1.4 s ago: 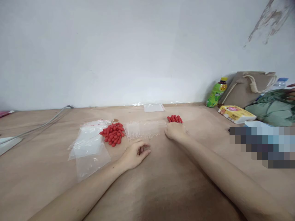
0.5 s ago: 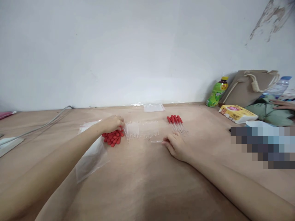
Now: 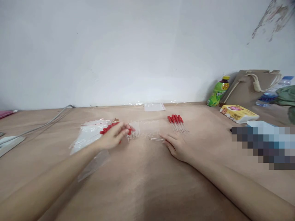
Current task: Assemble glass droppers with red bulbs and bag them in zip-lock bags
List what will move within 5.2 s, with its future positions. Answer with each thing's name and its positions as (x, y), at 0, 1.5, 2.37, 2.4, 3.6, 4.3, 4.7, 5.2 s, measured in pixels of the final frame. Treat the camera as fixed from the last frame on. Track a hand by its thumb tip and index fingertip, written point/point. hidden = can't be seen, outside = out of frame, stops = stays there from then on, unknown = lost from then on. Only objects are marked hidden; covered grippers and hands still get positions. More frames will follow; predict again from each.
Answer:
red rubber bulb: (130, 130) (143, 150) (143, 150) (143, 149) (186, 121) hidden hidden hidden
clear glass dropper tube: (158, 140) (153, 149) (152, 149) (151, 148) hidden hidden hidden hidden
red rubber bulb: hidden hidden hidden hidden hidden hidden (122, 134) (134, 131)
left hand: (128, 130)/(129, 131) (147, 152)/(148, 153) (147, 151)/(149, 150) (147, 150)/(148, 149) (145, 150)/(145, 150) (123, 133)/(121, 133) (125, 135)/(124, 132) (135, 132)/(136, 127)
right hand: (166, 142)/(160, 138) (158, 148)/(155, 150) (155, 149)/(156, 153) (155, 148)/(156, 153) (180, 122)/(182, 124) (161, 127)/(161, 124) (159, 128)/(160, 124) (163, 128)/(158, 124)

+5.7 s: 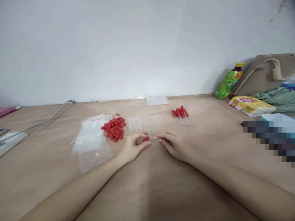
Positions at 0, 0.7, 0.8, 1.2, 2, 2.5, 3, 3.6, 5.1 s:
red rubber bulb: (146, 139) (147, 146) (147, 146) (147, 147) (148, 140) (185, 111) hidden hidden hidden
clear glass dropper tube: (154, 138) (154, 145) (154, 144) (155, 145) (157, 140) hidden hidden hidden hidden
red rubber bulb: hidden hidden hidden hidden hidden hidden hidden (122, 125) (146, 143)
left hand: (150, 143)/(149, 140) (149, 147)/(152, 147) (149, 148)/(151, 147) (150, 148)/(152, 147) (149, 144)/(150, 134) (149, 144)/(150, 142) (149, 145)/(150, 143) (125, 127)/(122, 128) (148, 143)/(150, 144)
right hand: (162, 140)/(156, 138) (161, 144)/(154, 145) (161, 144)/(153, 145) (160, 145)/(156, 145) (160, 141)/(158, 142) (185, 113)/(185, 116) (177, 117)/(179, 120) (162, 122)/(163, 117) (162, 145)/(155, 142)

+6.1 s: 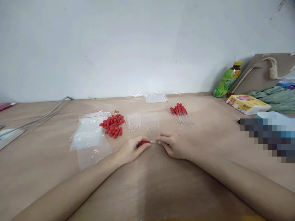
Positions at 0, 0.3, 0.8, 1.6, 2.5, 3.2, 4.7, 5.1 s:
clear glass dropper tube: hidden hidden hidden hidden hidden (159, 120) (155, 141) (155, 142)
left hand: (149, 144)/(150, 144) (150, 146)/(150, 145) (149, 145)/(151, 143) (147, 142)/(151, 136) (120, 127)/(118, 129) (117, 121)/(115, 122) (149, 142)/(151, 143) (150, 144)/(152, 145)

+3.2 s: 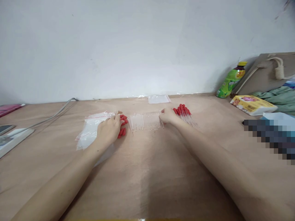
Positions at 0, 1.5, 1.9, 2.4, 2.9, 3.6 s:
clear glass dropper tube: (162, 121) (158, 141) stops
left hand: (121, 121)/(119, 123) (152, 142)/(154, 143) (153, 144)/(155, 145) (152, 141)/(152, 140) (152, 143)/(153, 142) (152, 143)/(154, 138)
right hand: (161, 118)/(160, 117) (164, 143)/(155, 140) (163, 143)/(157, 142) (165, 140)/(161, 141) (163, 140)/(160, 143) (162, 142)/(162, 144)

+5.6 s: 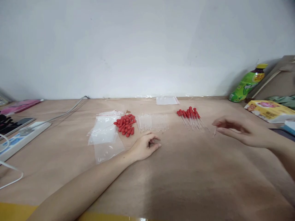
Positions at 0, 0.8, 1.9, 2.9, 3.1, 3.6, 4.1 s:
glass dropper with red bulb: (217, 128) (184, 111) hidden hidden hidden hidden hidden
red rubber bulb: hidden hidden (127, 125) (156, 137) (156, 135) (157, 140) (157, 143)
clear glass dropper tube: hidden hidden (167, 123) (168, 135) (165, 136) (166, 140) (166, 143)
left hand: (160, 145)/(161, 141) (160, 146)/(162, 143) (132, 129)/(130, 130) (160, 137)/(154, 136) (159, 137)/(156, 135) (160, 141)/(162, 142) (162, 145)/(163, 145)
right hand: (213, 126)/(209, 126) (184, 113)/(180, 109) (167, 118)/(169, 122) (174, 139)/(170, 137) (173, 140)/(168, 139) (173, 143)/(168, 143) (173, 143)/(167, 143)

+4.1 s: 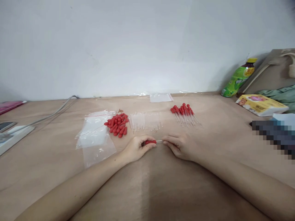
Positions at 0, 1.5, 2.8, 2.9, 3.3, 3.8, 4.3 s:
red rubber bulb: (150, 142) (187, 111) hidden hidden hidden hidden hidden
clear glass dropper tube: hidden hidden (169, 119) (169, 121) (164, 131) (161, 137) (159, 141)
left hand: (156, 144)/(157, 144) (152, 142)/(153, 139) (124, 127)/(120, 128) (123, 127)/(120, 127) (152, 139)/(150, 139) (156, 140)/(156, 139) (156, 142)/(156, 143)
right hand: (166, 142)/(161, 142) (181, 112)/(185, 117) (172, 122)/(169, 122) (174, 125)/(170, 124) (171, 135)/(168, 133) (168, 141)/(164, 139) (167, 144)/(163, 143)

